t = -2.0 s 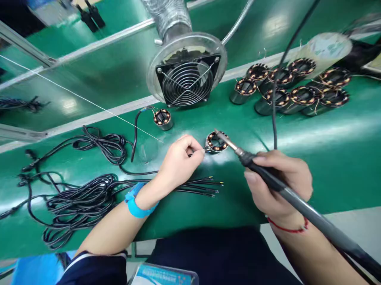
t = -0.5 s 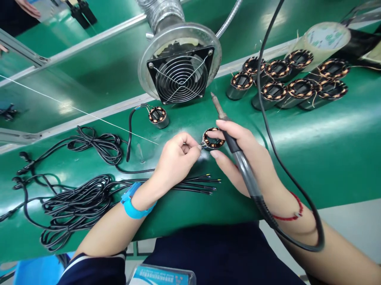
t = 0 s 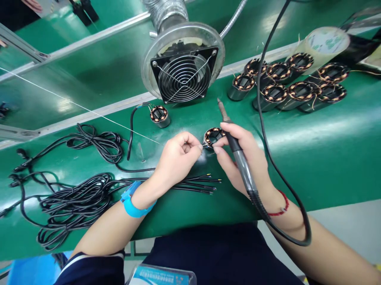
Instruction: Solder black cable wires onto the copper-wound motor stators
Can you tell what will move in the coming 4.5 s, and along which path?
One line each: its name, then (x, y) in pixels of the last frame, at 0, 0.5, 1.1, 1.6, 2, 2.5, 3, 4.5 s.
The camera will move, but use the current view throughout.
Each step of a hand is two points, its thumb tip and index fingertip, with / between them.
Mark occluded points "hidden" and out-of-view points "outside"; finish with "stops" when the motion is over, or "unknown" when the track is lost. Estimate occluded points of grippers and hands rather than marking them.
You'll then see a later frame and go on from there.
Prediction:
soldering iron: (239, 157) (241, 157) (234, 161) (247, 158) (283, 200) (278, 202) (281, 199) (233, 157)
copper-wound stator: (214, 139) (213, 138) (211, 140) (214, 139) (216, 139) (216, 139) (216, 139) (217, 150)
bundled black cable: (100, 142) (99, 143) (100, 142) (102, 143) (109, 141) (112, 141) (112, 141) (101, 143)
thin solder wire: (80, 106) (93, 82) (86, 95) (87, 112) (100, 118) (105, 120) (105, 120) (76, 109)
left hand: (200, 149)/(199, 150) (204, 150)/(209, 152) (195, 145)/(202, 150) (198, 149)/(202, 151) (199, 153)/(202, 156) (200, 153)/(201, 154) (201, 153)/(202, 155) (211, 151)/(202, 152)
right hand: (216, 148)/(216, 125) (214, 148)/(217, 124) (219, 154)/(207, 132) (219, 147)/(219, 120) (243, 181)/(246, 165) (244, 185)/(241, 175) (244, 181)/(243, 167) (211, 156)/(203, 134)

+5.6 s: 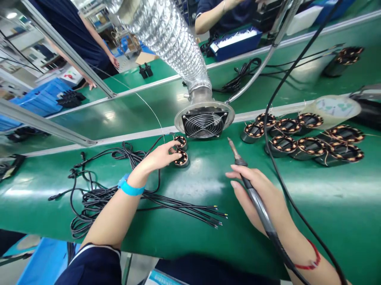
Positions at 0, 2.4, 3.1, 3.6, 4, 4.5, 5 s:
soldering iron: (255, 198) (258, 186) (233, 209) (241, 195) (238, 194) (310, 215) (253, 144)
copper-wound stator: (181, 159) (128, 121) stops
bundled black cable: (126, 154) (94, 115) stops
bundled black cable: (101, 196) (101, 196) (101, 196) (120, 195) (113, 174) (117, 171) (116, 172)
thin solder wire: (140, 97) (140, 97) (71, 115) (107, 129) stops
left hand: (184, 156)/(184, 146) (158, 175)/(157, 179) (203, 198)/(195, 201) (95, 206)/(111, 190) (91, 181)/(99, 168) (175, 207)/(178, 202) (192, 189)/(195, 183)
right hand: (234, 181)/(229, 168) (233, 168)/(231, 157) (209, 194)/(208, 181) (217, 183)/(222, 168) (220, 182)/(219, 171) (280, 194)/(274, 178) (251, 142)/(244, 137)

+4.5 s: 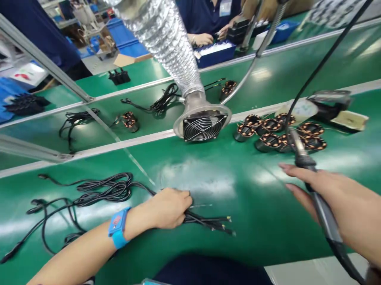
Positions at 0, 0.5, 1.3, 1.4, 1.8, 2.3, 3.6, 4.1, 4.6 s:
soldering iron: (318, 202) (248, 143) (236, 185) (234, 186) (233, 183) (235, 184) (235, 185) (269, 188) (252, 189)
copper-wound stator: (244, 132) (245, 133) (219, 178) (220, 178) (221, 177) (221, 178) (222, 174) stops
bundled black cable: (108, 188) (109, 189) (109, 189) (113, 188) (113, 188) (120, 185) stops
left hand: (184, 216)/(185, 210) (199, 194)/(199, 187) (205, 177)/(203, 183) (203, 175)/(202, 182) (211, 170)/(210, 177) (216, 185)/(216, 194) (210, 177)/(208, 175) (209, 189)/(204, 189) (214, 186)/(204, 184)
right hand: (289, 187)/(279, 172) (246, 140)/(239, 137) (226, 183)/(219, 174) (223, 185)/(217, 174) (221, 184)/(215, 170) (220, 185)/(218, 167) (220, 181)/(217, 169) (238, 178)/(236, 163) (225, 178)/(227, 163)

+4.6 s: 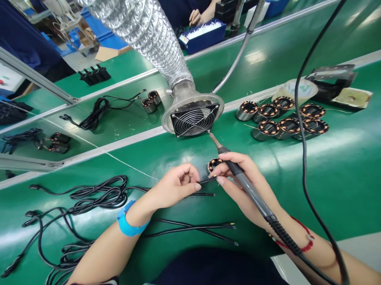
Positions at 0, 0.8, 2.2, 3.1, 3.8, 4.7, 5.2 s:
soldering iron: (247, 186) (244, 192) (260, 203) (266, 204) (263, 198) (235, 177) (230, 178)
bundled black cable: (102, 194) (102, 195) (114, 191) (114, 192) (114, 192) (109, 193) (106, 195)
thin solder wire: (83, 141) (83, 141) (83, 141) (83, 141) (83, 141) (83, 141) (105, 145)
left hand: (207, 185)/(197, 183) (216, 185)/(207, 190) (203, 166)/(201, 170) (202, 167)/(202, 170) (201, 167)/(200, 170) (201, 165)/(201, 168) (202, 169)/(203, 173)
right hand: (218, 176)/(219, 159) (215, 181)/(216, 164) (236, 194)/(232, 184) (238, 191)/(233, 182) (234, 185)/(229, 175) (215, 171)/(213, 153) (212, 171)/(211, 154)

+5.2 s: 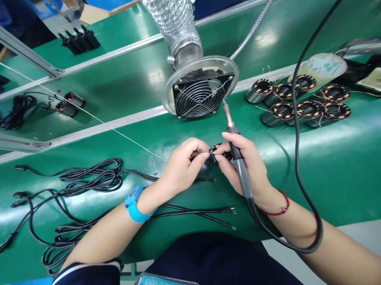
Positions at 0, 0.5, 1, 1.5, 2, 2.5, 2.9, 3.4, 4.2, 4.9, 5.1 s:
soldering iron: (239, 162) (237, 165) (256, 169) (277, 209) (272, 206) (270, 183) (242, 168) (238, 172) (235, 171) (240, 166) (230, 160)
bundled black cable: (95, 177) (96, 177) (100, 177) (107, 175) (110, 174) (108, 175) (103, 175) (100, 176) (99, 178) (100, 177) (102, 177)
thin solder wire: (86, 113) (88, 115) (94, 118) (104, 130) (108, 134) (106, 132) (99, 129) (98, 117) (95, 124) (96, 130) (97, 131)
left hand: (206, 153)/(206, 157) (198, 152)/(202, 157) (199, 154)/(202, 158) (200, 155)/(203, 160) (200, 154)/(202, 160) (200, 154)/(202, 159) (200, 154)/(202, 159) (206, 157)/(212, 161) (201, 159)/(205, 164) (197, 157)/(202, 160) (197, 157)/(202, 159)
right hand: (217, 155)/(220, 134) (217, 157)/(212, 138) (231, 154)/(225, 135) (242, 189)/(239, 182) (236, 188)/(235, 179) (236, 168)/(227, 149) (220, 158)/(218, 139) (217, 160)/(216, 141) (217, 160)/(213, 142) (220, 157)/(211, 140) (216, 151)/(209, 133)

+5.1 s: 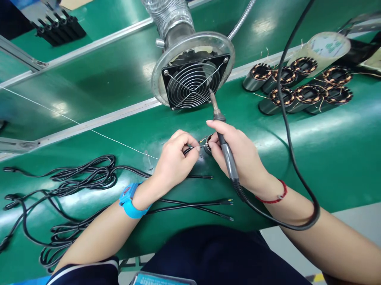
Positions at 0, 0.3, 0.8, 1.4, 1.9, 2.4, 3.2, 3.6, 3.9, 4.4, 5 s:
soldering iron: (226, 150) (264, 174) (281, 202) (275, 203) (275, 204) (272, 205) (251, 160) (234, 155) (236, 153) (274, 172) (276, 197)
bundled black cable: (89, 174) (92, 173) (98, 172) (99, 173) (100, 173) (99, 172) (95, 172) (94, 172) (95, 172) (95, 173) (99, 171)
thin solder wire: (80, 125) (86, 130) (97, 139) (95, 140) (96, 139) (96, 142) (92, 140) (88, 137) (91, 139) (91, 138) (96, 140)
left hand: (192, 149)/(197, 151) (197, 154)/(201, 156) stops
right hand: (212, 143)/(204, 123) (233, 158)/(224, 138) (247, 188)/(241, 178) (241, 187)/(236, 179) (241, 187)/(237, 179) (239, 186)/(235, 181) (222, 150)/(213, 134) (216, 149)/(207, 134) (216, 146)/(210, 129) (237, 156)/(228, 138) (243, 182)/(236, 179)

